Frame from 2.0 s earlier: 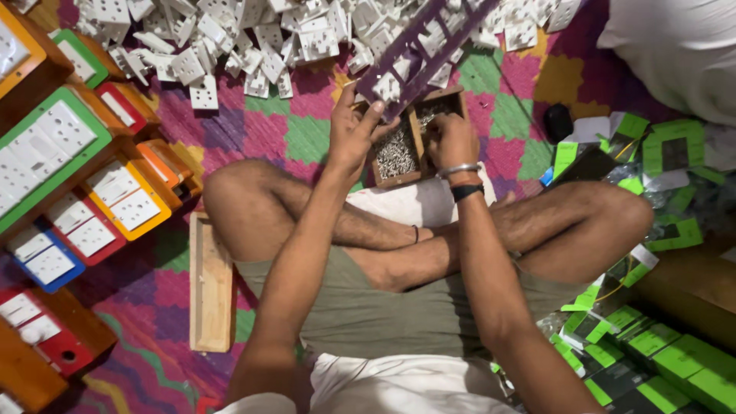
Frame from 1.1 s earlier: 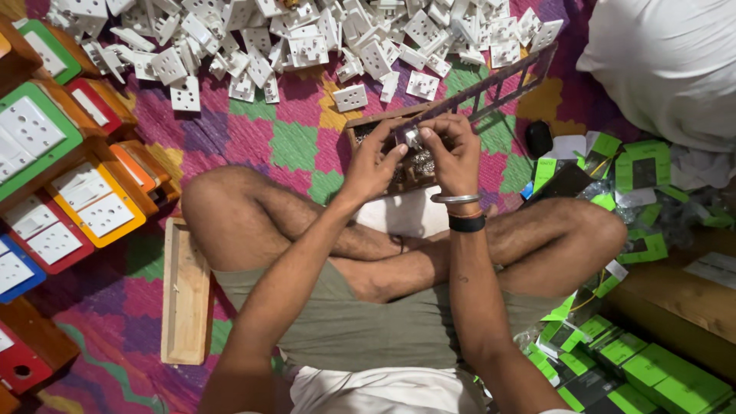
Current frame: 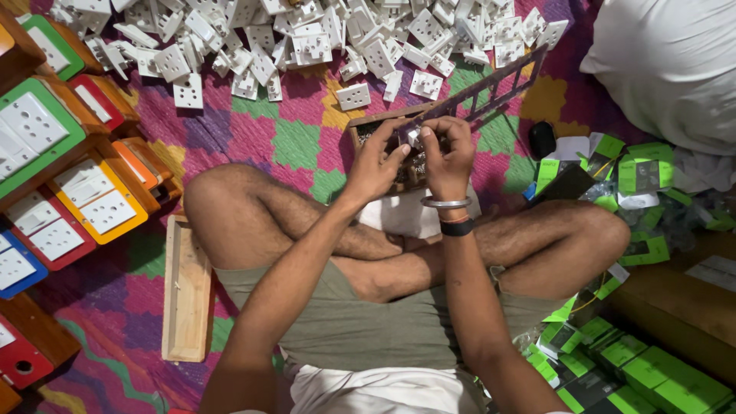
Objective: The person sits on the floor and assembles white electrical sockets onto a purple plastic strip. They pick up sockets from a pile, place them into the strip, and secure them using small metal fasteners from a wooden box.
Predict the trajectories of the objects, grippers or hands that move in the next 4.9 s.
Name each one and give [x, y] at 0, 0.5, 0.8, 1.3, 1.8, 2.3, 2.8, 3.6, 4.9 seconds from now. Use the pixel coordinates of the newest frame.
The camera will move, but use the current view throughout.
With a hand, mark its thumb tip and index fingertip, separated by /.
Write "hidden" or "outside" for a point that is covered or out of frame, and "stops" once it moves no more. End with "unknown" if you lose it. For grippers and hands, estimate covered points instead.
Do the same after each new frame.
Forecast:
purple plastic strip: [474, 98] [474, 102] [473, 111] [478, 106] [494, 106] [481, 97] [503, 101] [408, 13] [475, 99]
left hand: [408, 148]/[409, 123] [408, 151]/[408, 122] [417, 153]/[419, 127] [410, 151]/[414, 126] [424, 150]/[427, 119] [426, 137]/[427, 109] [416, 146]/[428, 119] [362, 108]/[315, 61] [391, 143]/[398, 83]
right hand: [426, 130]/[428, 127] [425, 131]/[430, 132] [440, 127]/[445, 128] [431, 127]/[439, 129] [448, 123]/[462, 126] [442, 109]/[453, 113] [470, 111]/[469, 120] [445, 109]/[437, 122] [433, 128]/[442, 128]

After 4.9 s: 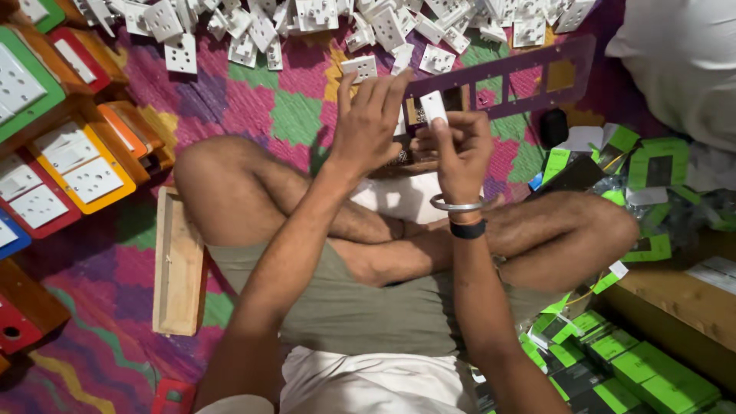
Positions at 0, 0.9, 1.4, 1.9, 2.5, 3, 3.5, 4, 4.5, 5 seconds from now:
purple plastic strip: [483, 90] [477, 123] [469, 131] [476, 125] [488, 96] [473, 117] [471, 114] [465, 113] [462, 100] [455, 98]
white indicator module: [434, 108] hidden hidden hidden [425, 114] [422, 128] [418, 126] [418, 124] [408, 115] [392, 113]
white switch module: hidden hidden hidden hidden [424, 68] [447, 141] [435, 121] [434, 120] [423, 110] [405, 108]
left hand: [392, 134]/[403, 70] [420, 156]/[419, 118] [431, 148]/[432, 107] [428, 147]/[432, 114] [406, 137]/[414, 93] [404, 154]/[416, 92] [410, 151]/[412, 93] [402, 154]/[411, 94] [405, 143]/[397, 82] [398, 138]/[387, 73]
right hand: [439, 119]/[447, 120] [333, 39]/[340, 31] [337, 27]/[339, 20] outside [438, 93]/[436, 83] [462, 134]/[457, 125] [429, 134]/[443, 110] [431, 121]/[440, 115] [461, 117]/[455, 132] [455, 112]/[441, 121]

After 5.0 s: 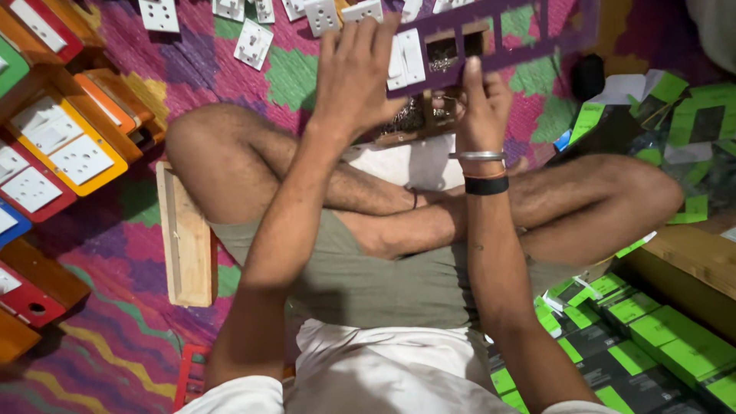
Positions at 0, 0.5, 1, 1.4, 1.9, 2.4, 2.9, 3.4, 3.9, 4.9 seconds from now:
purple plastic strip: [474, 41] [437, 23] [449, 36] [452, 49] [451, 41] [423, 20] [439, 29] [446, 44] [417, 9] [461, 63]
white indicator module: [396, 62] [377, 47] [389, 59] [399, 69] [396, 69] [369, 45] [384, 57] [398, 64] [364, 38] [400, 79]
white switch module: [412, 56] [393, 38] [403, 54] [411, 64] [408, 61] [384, 37] [398, 50] [410, 59] [377, 29] [414, 75]
left hand: [404, 93]/[389, 11] [394, 73]/[364, 3] [395, 83]/[378, 17] [398, 94]/[391, 28] [402, 98]/[386, 30] [384, 69]/[352, 10] [395, 86]/[369, 14] [394, 88]/[387, 26] [376, 59]/[340, 0] [397, 104]/[396, 33]
right hand: [472, 60]/[455, 71] [394, 110]/[393, 105] [426, 85]/[421, 94] [422, 79]/[422, 93] [422, 76]/[428, 106] [391, 117]/[393, 106] [409, 99]/[407, 93] [403, 91]/[416, 88] [392, 113]/[386, 103] [435, 89]/[438, 79]

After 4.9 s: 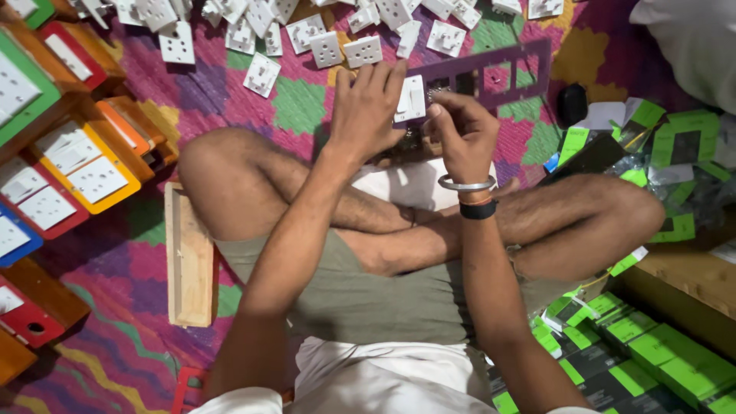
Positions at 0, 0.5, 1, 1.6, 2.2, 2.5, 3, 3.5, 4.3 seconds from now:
purple plastic strip: [460, 85] [471, 113] [457, 119] [429, 39] [471, 103] [476, 105] [472, 103] [473, 75] [473, 70]
white indicator module: [404, 100] [425, 119] [422, 124] [375, 67] [415, 113] [418, 123] [418, 119] [408, 104] [409, 109]
white switch module: [416, 97] [436, 119] [433, 123] [388, 61] [426, 111] [430, 123] [430, 114] [424, 98] [422, 101]
left hand: [400, 123]/[400, 58] [414, 145]/[428, 80] [412, 147]/[424, 88] [391, 91]/[362, 28] [402, 131]/[419, 69] [409, 136]/[427, 75] [407, 135]/[420, 79] [424, 132]/[405, 69] [398, 94]/[400, 87]
right hand: [436, 109]/[439, 100] [446, 109]/[446, 103] [435, 108]/[449, 107] [405, 128]/[398, 118] [430, 104]/[434, 97] [427, 108]/[432, 99] [431, 105]/[438, 99] [468, 92]/[459, 98] [468, 90]/[461, 95]

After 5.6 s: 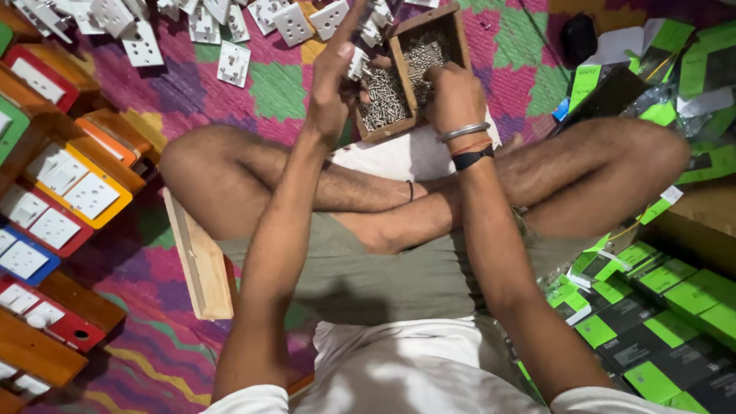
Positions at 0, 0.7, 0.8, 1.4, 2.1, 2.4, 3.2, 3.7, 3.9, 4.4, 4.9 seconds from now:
purple plastic strip: [360, 17] [385, 8] [387, 7] [392, 3] [400, 2] [412, 4] [416, 0] outside outside outside outside
white indicator module: [368, 37] [367, 35] [368, 35] [371, 37] [378, 39] [386, 48] [389, 49] [386, 43] [388, 43] [396, 45] [397, 43]
white switch module: [378, 15] [377, 15] [378, 15] [381, 18] [388, 21] [397, 31] [400, 34] [397, 27] [399, 27] [407, 26] [408, 25]
left hand: [345, 48]/[359, 2] [324, 37]/[366, 21] [324, 35]/[368, 23] [330, 39]/[368, 26] [338, 42]/[375, 30] [348, 48]/[383, 32] [355, 47]/[389, 36] [348, 45]/[381, 39] [351, 45]/[383, 40] [360, 47]/[390, 19] [355, 42]/[397, 35]
right hand: [434, 93]/[426, 78] [423, 85]/[423, 82] [425, 88]/[425, 84] [428, 70]/[428, 68] [433, 56]/[432, 48] [423, 48]/[421, 40] [419, 47]/[415, 41] [414, 47]/[417, 34] [414, 49]/[418, 34] [422, 39]/[431, 47] [439, 19]/[428, 54]

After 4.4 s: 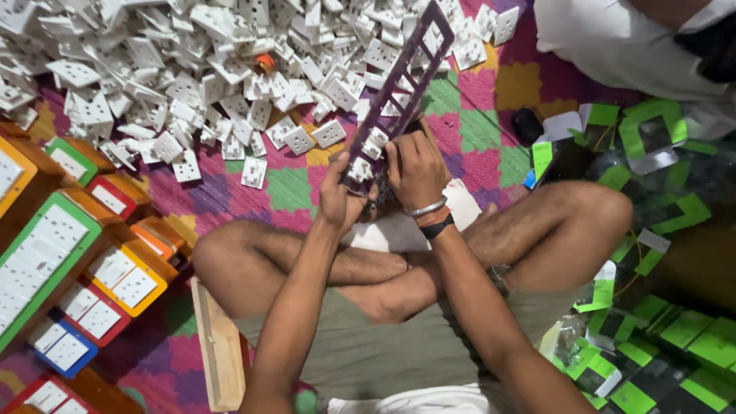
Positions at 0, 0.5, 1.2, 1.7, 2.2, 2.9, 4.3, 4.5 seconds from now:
purple plastic strip: [399, 97] [399, 92] [392, 105] [391, 108] [389, 108] [387, 108] [361, 102] [358, 107]
white indicator module: [371, 149] [372, 148] [372, 148] [374, 148] [373, 148] [372, 147] [352, 136] [349, 139]
white switch module: [377, 137] [378, 136] [378, 137] [379, 136] [379, 137] [377, 135] [356, 123] [352, 125]
left hand: [344, 154]/[365, 133] [341, 151]/[371, 143] [344, 149]/[369, 137] [348, 152]/[371, 136] [344, 149]/[370, 142] [341, 150]/[370, 145] [319, 142]/[347, 126] [319, 142]/[345, 125]
right hand: [389, 144]/[397, 148] [403, 129]/[400, 152] [392, 146]/[394, 139] [391, 145]/[394, 140] [392, 145]/[395, 140] [391, 143]/[395, 139] [425, 146]/[424, 142] [419, 165]/[413, 161]

